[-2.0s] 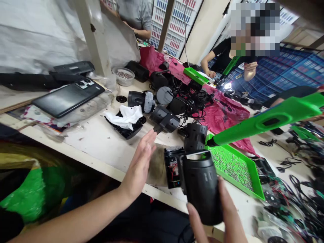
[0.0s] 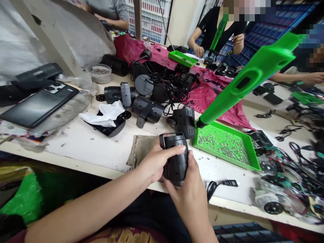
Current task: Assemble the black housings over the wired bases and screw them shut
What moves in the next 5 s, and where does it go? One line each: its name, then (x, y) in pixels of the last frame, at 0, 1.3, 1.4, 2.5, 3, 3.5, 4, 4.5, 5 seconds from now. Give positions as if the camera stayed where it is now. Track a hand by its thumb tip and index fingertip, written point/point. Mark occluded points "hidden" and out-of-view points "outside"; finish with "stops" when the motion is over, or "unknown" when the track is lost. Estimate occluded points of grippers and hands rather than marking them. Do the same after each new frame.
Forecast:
black housing with bracket: (175, 158) (168, 152) (168, 152) (183, 169) (181, 172) (186, 182) (185, 190) (185, 183) (183, 163)
left hand: (185, 147)/(176, 138) (167, 139)/(169, 140) (167, 139)/(168, 140) (190, 186)/(179, 147) (188, 179)/(181, 147) (183, 206)/(184, 155) (179, 215)/(182, 159) (180, 212)/(181, 155) (186, 192)/(179, 152)
right hand: (167, 174)/(191, 151) (185, 178)/(184, 179) (186, 177)/(184, 179) (201, 180)/(188, 154) (195, 168)/(189, 149) (195, 214)/(207, 171) (192, 216)/(208, 206) (197, 210)/(193, 164) (199, 157)/(192, 146)

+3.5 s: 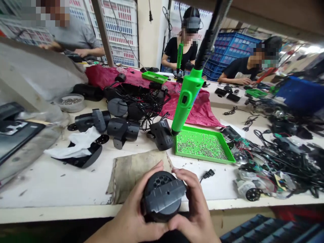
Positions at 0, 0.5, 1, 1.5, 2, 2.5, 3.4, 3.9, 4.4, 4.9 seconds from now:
black housing with bracket: (163, 196) (164, 205) (164, 197) (160, 177) (133, 160) (135, 161) (135, 171) (142, 173) (141, 175) (136, 174)
green electric screwdriver: (186, 101) (186, 101) (186, 101) (186, 101) (186, 101) (186, 101) (207, 115) (209, 154) (203, 154) (192, 153)
left hand: (167, 224)/(160, 169) (164, 236)/(159, 173) (164, 232)/(157, 169) (165, 207)/(159, 166) (130, 159)/(142, 159) (133, 163)/(144, 162) (135, 177)/(139, 168) (145, 179)/(143, 162) (146, 185)/(143, 159) (141, 184)/(140, 163)
right hand: (173, 228)/(179, 178) (172, 231)/(185, 215) (172, 223)/(171, 175) (170, 167)/(167, 157) (154, 194)/(157, 184) (152, 180)/(150, 188) (216, 111)/(191, 105) (244, 161)/(205, 126) (203, 155)/(188, 139) (190, 164)/(178, 139)

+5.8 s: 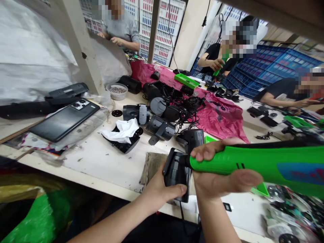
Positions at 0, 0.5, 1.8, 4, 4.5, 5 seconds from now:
black housing with bracket: (177, 174) (173, 166) (180, 172) hidden hidden hidden
green electric screwdriver: (256, 166) hidden hidden outside (246, 118) (246, 118)
black housing with bracket: (194, 139) (194, 139) (194, 139) (196, 147) (188, 119) (167, 143)
left hand: (184, 187)/(178, 166) (178, 173)/(171, 162) (179, 171)/(175, 158) (193, 165)/(214, 152) (201, 134)/(196, 109) (183, 159)/(168, 127)

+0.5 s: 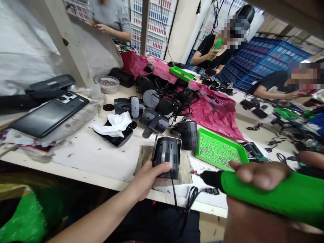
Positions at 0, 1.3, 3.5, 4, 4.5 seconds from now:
black housing with bracket: (167, 157) (173, 162) hidden hidden hidden
green electric screwdriver: (271, 192) hidden (309, 171) (233, 102) (233, 102)
black housing with bracket: (187, 134) (187, 134) (189, 138) (181, 111) (160, 135)
left hand: (170, 162)/(164, 153) (171, 161)/(168, 149) (185, 155)/(205, 141) (192, 124)/(188, 99) (173, 147)/(158, 117)

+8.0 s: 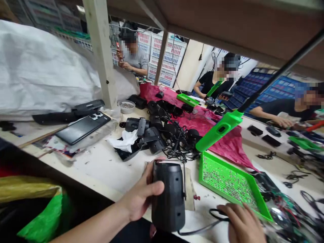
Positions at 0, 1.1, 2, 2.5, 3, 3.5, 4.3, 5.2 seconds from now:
green electric screwdriver: (219, 132) (242, 161) (250, 169) (227, 185) (190, 157) (192, 175) (194, 211) (236, 189)
black housing with bracket: (169, 196) (163, 182) (165, 184) (167, 183) (166, 183) (167, 182) stops
left hand: (161, 185)/(166, 164) (165, 166)/(164, 162) (170, 171)/(165, 161) (173, 175)/(166, 159) (174, 176)/(167, 160) (174, 174)/(168, 164) (174, 173)/(167, 164) (172, 170)/(165, 161)

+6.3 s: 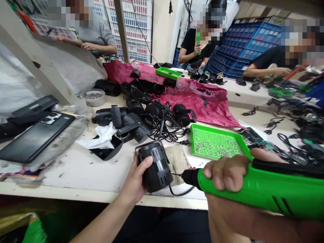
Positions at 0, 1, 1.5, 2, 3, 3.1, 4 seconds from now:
green electric screwdriver: (258, 186) (246, 174) (250, 180) (243, 119) (206, 100) stops
black housing with bracket: (155, 166) (151, 166) (150, 163) (155, 170) (160, 171) stops
left hand: (152, 155)/(151, 149) (144, 156)/(152, 155) (142, 153)/(150, 154) (150, 154)/(147, 144) (143, 151)/(158, 149) stops
right hand: (299, 195)/(255, 151) outside/(254, 141) unknown

